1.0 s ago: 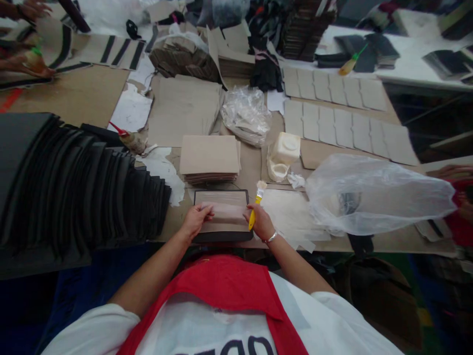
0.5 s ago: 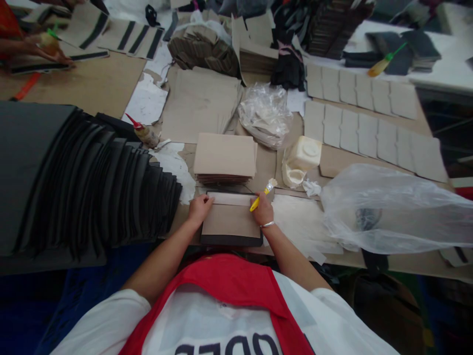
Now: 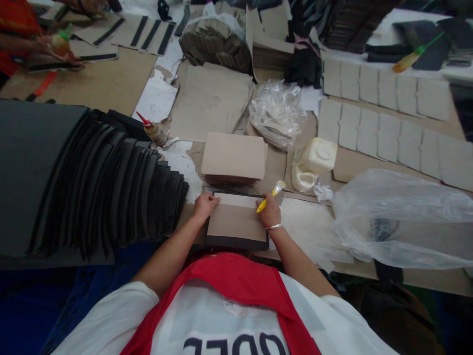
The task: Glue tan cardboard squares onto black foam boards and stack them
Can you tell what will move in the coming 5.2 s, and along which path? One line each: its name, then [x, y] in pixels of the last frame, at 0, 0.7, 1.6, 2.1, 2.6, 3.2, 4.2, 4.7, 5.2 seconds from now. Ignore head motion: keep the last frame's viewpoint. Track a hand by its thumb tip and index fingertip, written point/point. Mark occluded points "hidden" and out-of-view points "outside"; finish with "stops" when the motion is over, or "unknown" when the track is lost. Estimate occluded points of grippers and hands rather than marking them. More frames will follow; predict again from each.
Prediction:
yellow-handled glue brush: [270, 197] [260, 211] [236, 204] [244, 206] [298, 219] [276, 208] [228, 142] [237, 141] [245, 139]
white paper strip: [236, 200] [240, 203] [226, 204] [226, 204] hidden hidden hidden hidden hidden
black foam board: hidden hidden [7, 167] outside [173, 201] [239, 223] stops
left hand: [219, 198]/[215, 203] [235, 224]/[233, 204] outside outside [60, 243]/[42, 216] [210, 223]/[206, 228] [245, 196]/[246, 171] [244, 182]/[246, 171] [243, 179]/[241, 170]
right hand: [258, 203]/[262, 196] [255, 217]/[250, 211] [225, 215]/[219, 207] [234, 215]/[230, 206] [288, 217]/[285, 208] [262, 212]/[266, 206] [220, 139]/[220, 143] unknown

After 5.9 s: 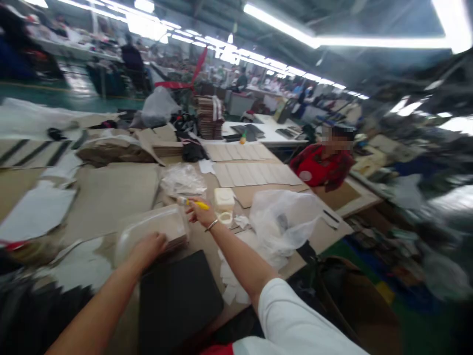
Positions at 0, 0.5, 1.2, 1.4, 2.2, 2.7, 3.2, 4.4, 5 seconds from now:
yellow-handled glue brush: [194, 204] [204, 230] [218, 264] [215, 263] [213, 267] [214, 260] [213, 256] [223, 248] [239, 250]
tan cardboard square: [152, 233] [156, 215] [180, 286] [179, 284] [179, 285] [180, 283] [177, 287] stops
left hand: [167, 242]/[165, 244] [136, 252]/[132, 249] [145, 317]/[147, 326] [145, 313]/[145, 328] [147, 311]/[144, 330] [146, 311]/[141, 329] [146, 308]/[142, 302] [171, 306]/[174, 291] [173, 304]/[172, 287]

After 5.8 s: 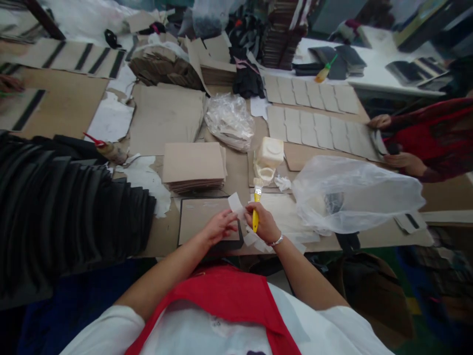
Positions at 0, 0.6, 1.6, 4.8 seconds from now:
yellow-handled glue brush: [256, 205] [238, 195] [237, 194] hidden
white paper strip: [239, 210] [202, 203] [202, 201] [211, 213]
left hand: [237, 215]/[235, 212] [188, 206]/[187, 213] [187, 203]/[185, 211] unknown
right hand: [247, 215]/[246, 209] [229, 202]/[231, 196] [227, 199]/[229, 195] unknown

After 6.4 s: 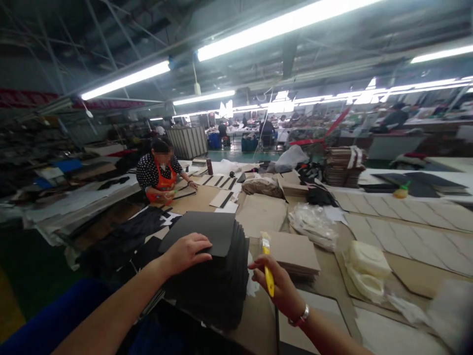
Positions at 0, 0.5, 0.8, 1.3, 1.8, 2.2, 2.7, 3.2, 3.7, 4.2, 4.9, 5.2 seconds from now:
yellow-handled glue brush: [268, 267] [326, 294] [362, 349] [363, 341] [388, 321] [406, 306] [395, 295] [391, 301] [410, 307] [407, 291] [283, 238] [303, 236]
black foam board: [200, 234] [247, 285] [308, 336] [309, 337] [313, 340] stops
left hand: [212, 255]/[215, 247] outside [293, 337]/[281, 316] [307, 354]/[285, 312] outside/[309, 345] outside/[307, 343] outside/[301, 338] [300, 349]/[292, 319] [297, 306]/[292, 289] [299, 279]/[296, 264] [297, 280]/[297, 267] [299, 280]/[298, 268]
right hand: [257, 273]/[258, 267] [308, 294]/[314, 292] [352, 349]/[350, 343] [354, 344]/[354, 338] unknown

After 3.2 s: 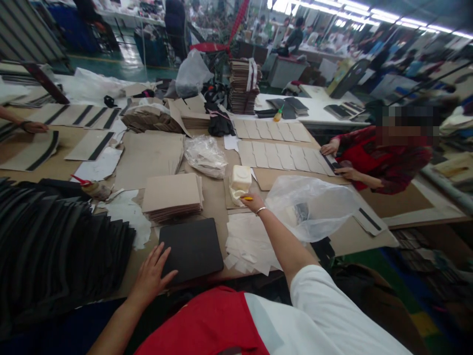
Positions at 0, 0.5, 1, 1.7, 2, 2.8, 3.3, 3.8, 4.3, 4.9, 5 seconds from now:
yellow-handled glue brush: [245, 199] [252, 200] [248, 192] [157, 179] [181, 170] [210, 176] [219, 194] [209, 192] [199, 207] [221, 203] [224, 204]
tan cardboard square: [172, 191] [172, 191] [172, 191] [172, 191] [172, 191] [172, 191] [172, 189] [150, 165] [122, 174] [171, 196] [175, 197]
left hand: [173, 268]/[169, 249] [168, 240]/[167, 227] [172, 216]/[171, 202] [176, 214]/[178, 202] [177, 214]/[178, 203] [174, 205]/[174, 201] [174, 205]/[173, 200] [139, 179]/[139, 180] [117, 199]/[112, 201] [164, 213]/[159, 212] [168, 214]/[163, 212]
right hand: [242, 201]/[240, 199] [248, 193]/[246, 195] [245, 184]/[245, 190] [152, 177]/[154, 180] [177, 167]/[179, 171] [206, 173]/[207, 174] [212, 189]/[214, 187] [196, 193]/[200, 191] [192, 223]/[192, 211] [207, 205]/[215, 202] [210, 206]/[219, 202]

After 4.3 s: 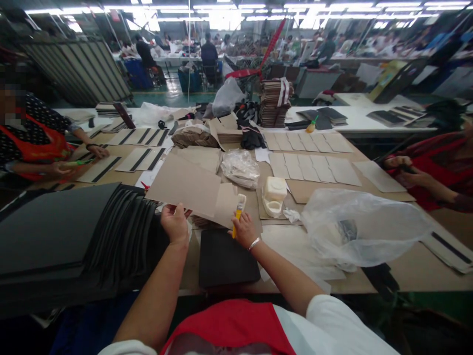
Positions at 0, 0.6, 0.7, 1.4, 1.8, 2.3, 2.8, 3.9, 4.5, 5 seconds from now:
yellow-handled glue brush: [238, 216] [262, 213] [265, 214] [277, 238] [262, 246] [261, 246] [260, 248] [257, 247] [273, 232] [217, 233]
tan cardboard square: [185, 183] [218, 203] [221, 204] [236, 235] [226, 252] stops
tan cardboard square: [223, 206] [223, 202] [222, 201] [222, 196] stops
left hand: [183, 203]/[177, 205] [214, 218]/[208, 217] [217, 219]/[211, 217] [205, 246]/[206, 248] [199, 263]/[200, 270] [200, 261]/[199, 268] [202, 262]/[199, 269] [201, 262]/[198, 269] [207, 265]/[218, 257] [216, 267]/[218, 261]
right hand: [231, 230]/[232, 219] [249, 214]/[256, 211] [251, 215]/[259, 212] [264, 242]/[270, 237] [252, 250]/[257, 248] [251, 249]/[255, 246] [252, 250]/[254, 246] [250, 251]/[252, 246] [268, 228]/[266, 226] [214, 230]/[215, 232]

